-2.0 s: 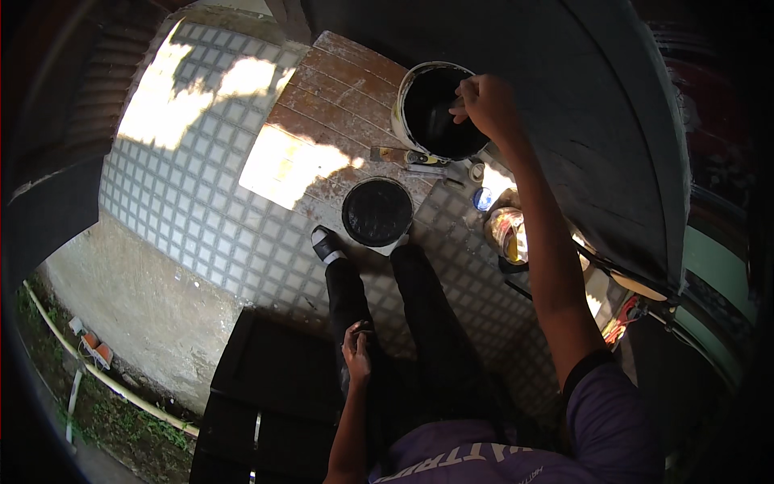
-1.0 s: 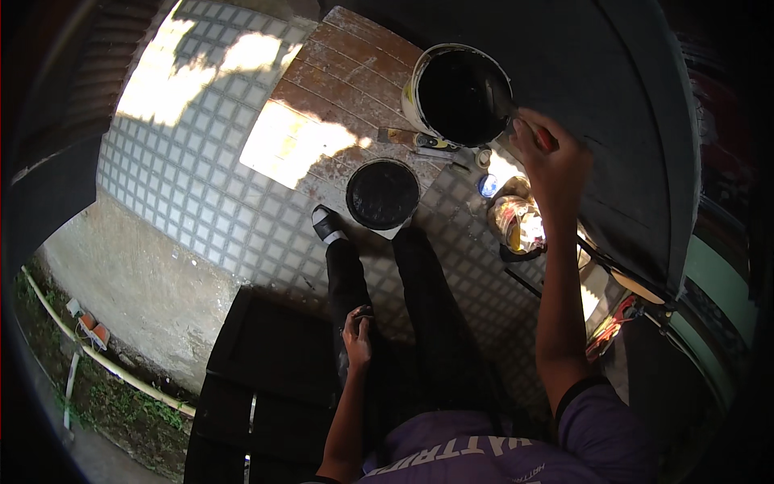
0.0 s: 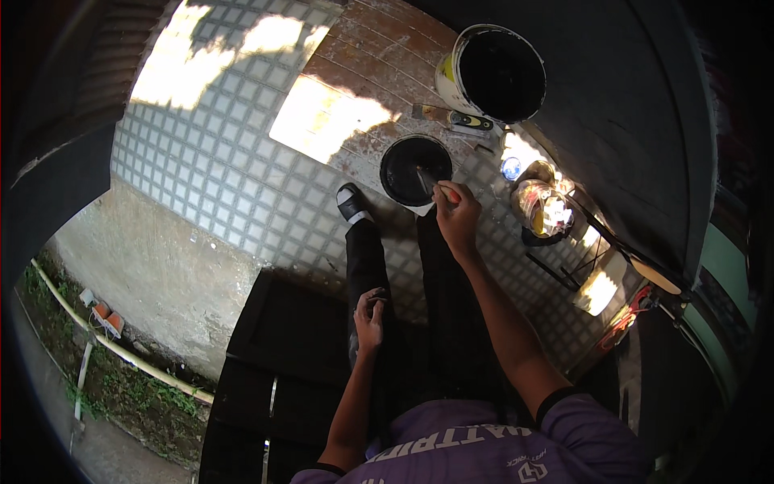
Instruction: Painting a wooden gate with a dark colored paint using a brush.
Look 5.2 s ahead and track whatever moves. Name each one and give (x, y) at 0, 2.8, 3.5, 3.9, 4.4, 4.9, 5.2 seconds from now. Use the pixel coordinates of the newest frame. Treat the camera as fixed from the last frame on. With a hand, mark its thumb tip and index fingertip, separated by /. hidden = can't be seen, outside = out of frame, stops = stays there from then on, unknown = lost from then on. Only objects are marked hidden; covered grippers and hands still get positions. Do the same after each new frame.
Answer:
paint brush with dark bristles: (429, 183) (436, 389) (522, 311) (557, 352) (484, 427) (439, 459) (456, 455)
left hand: (379, 300)/(379, 291) (514, 384)/(513, 383) (472, 442)/(461, 447) (465, 438)/(456, 444) (512, 397)/(502, 396) (533, 371)/(526, 368) (530, 371)/(525, 368)
right hand: (437, 188)/(440, 185) (457, 384)/(452, 381) (542, 312)/(539, 309) (566, 358)/(563, 352) (500, 424)/(493, 422) (453, 452)/(447, 453) (471, 446)/(464, 452)

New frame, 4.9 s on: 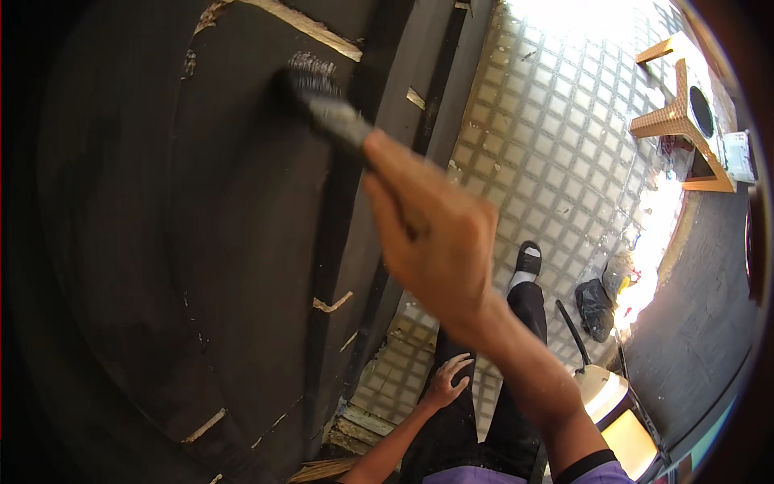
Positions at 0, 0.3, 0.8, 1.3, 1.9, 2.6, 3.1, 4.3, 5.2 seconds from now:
paint brush with dark bristles: (336, 117) (349, 216) (303, 343) (303, 351) (266, 358) (295, 373) (340, 134) (328, 46) (306, 61)
left hand: (467, 378)/(469, 361) (467, 371)/(466, 359) (464, 369)/(462, 359) (465, 367)/(469, 359) (482, 380)/(477, 358) (419, 389)/(415, 369) (431, 382)/(432, 366) (453, 379)/(452, 364) (448, 372)/(455, 366)
right hand: (380, 186)/(379, 154) (424, 270)/(406, 233) (370, 372)/(349, 349) (357, 384)/(337, 361) (335, 398)/(308, 379) (364, 387)/(335, 376) (399, 209)/(390, 174) (402, 95)/(405, 63) (385, 156)/(399, 117)

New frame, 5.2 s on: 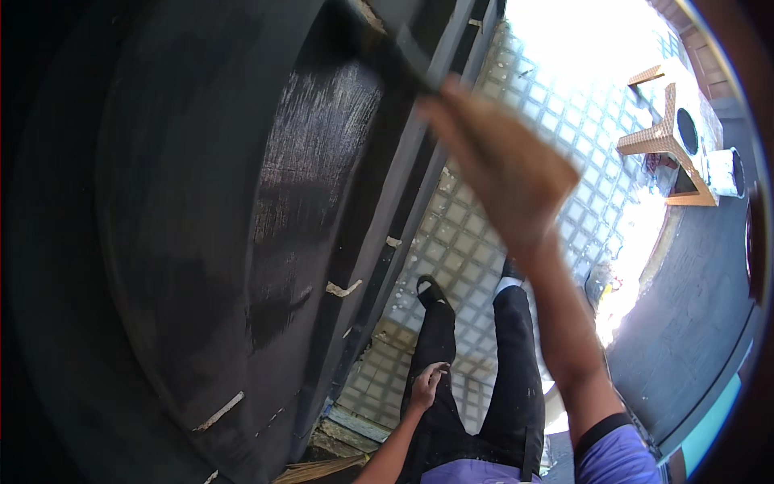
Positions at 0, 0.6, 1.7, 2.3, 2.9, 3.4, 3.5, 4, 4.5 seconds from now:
paint brush with dark bristles: (381, 51) (411, 33) (373, 60) (357, 58) (425, 67) (409, 154) (431, 107) (366, 304) (295, 276)
left hand: (443, 368)/(449, 363) (440, 369)/(445, 361) (439, 378)/(441, 361) (446, 382)/(448, 365) (445, 381)/(447, 365) (435, 382)/(436, 366) (438, 382)/(439, 365) (435, 378)/(435, 363) (420, 385)/(419, 371)
right hand: (436, 142)/(454, 111) (459, 116)/(433, 97) (407, 116)/(409, 157) (385, 124)/(385, 150) (447, 144)/(458, 128) (428, 190)/(434, 208) (460, 121)/(465, 146) (390, 298)/(405, 306) (342, 327)/(362, 311)

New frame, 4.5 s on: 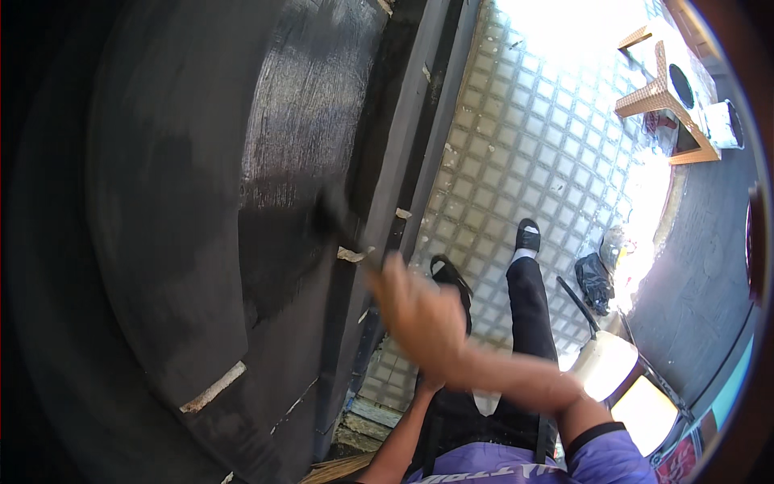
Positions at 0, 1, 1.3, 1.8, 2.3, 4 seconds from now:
paint brush with dark bristles: (348, 225) (451, 156) (349, 329) (376, 205) (408, 171) (399, 251)
left hand: (463, 361)/(462, 347) (474, 351)/(474, 343) (456, 342)/(457, 333) (421, 353)/(428, 347) (459, 383)/(458, 376) (493, 400)/(494, 386)
right hand: (397, 276)/(417, 259) (479, 229)/(469, 191) (393, 355)/(388, 320) (405, 277)/(403, 235) (439, 236)/(434, 212) (439, 289)/(432, 272)

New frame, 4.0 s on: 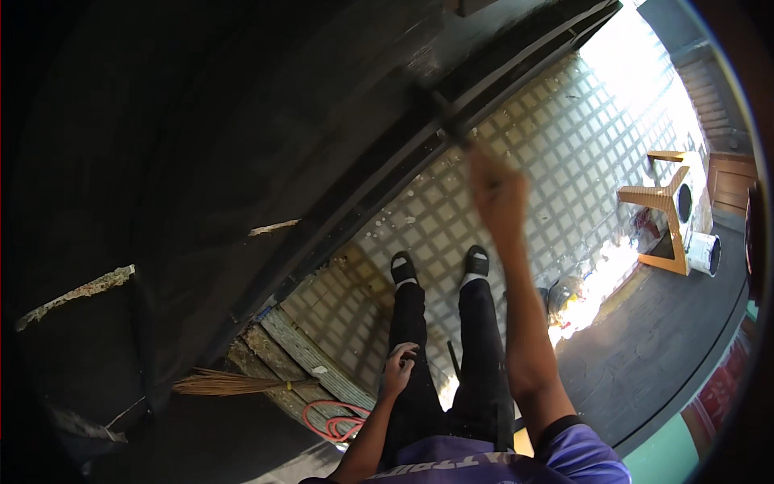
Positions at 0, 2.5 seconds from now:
paint brush with dark bristles: (447, 117) (314, 288)
left hand: (412, 360)/(418, 345) (331, 308)/(338, 309)
right hand: (465, 173)/(465, 154) (334, 304)/(324, 276)

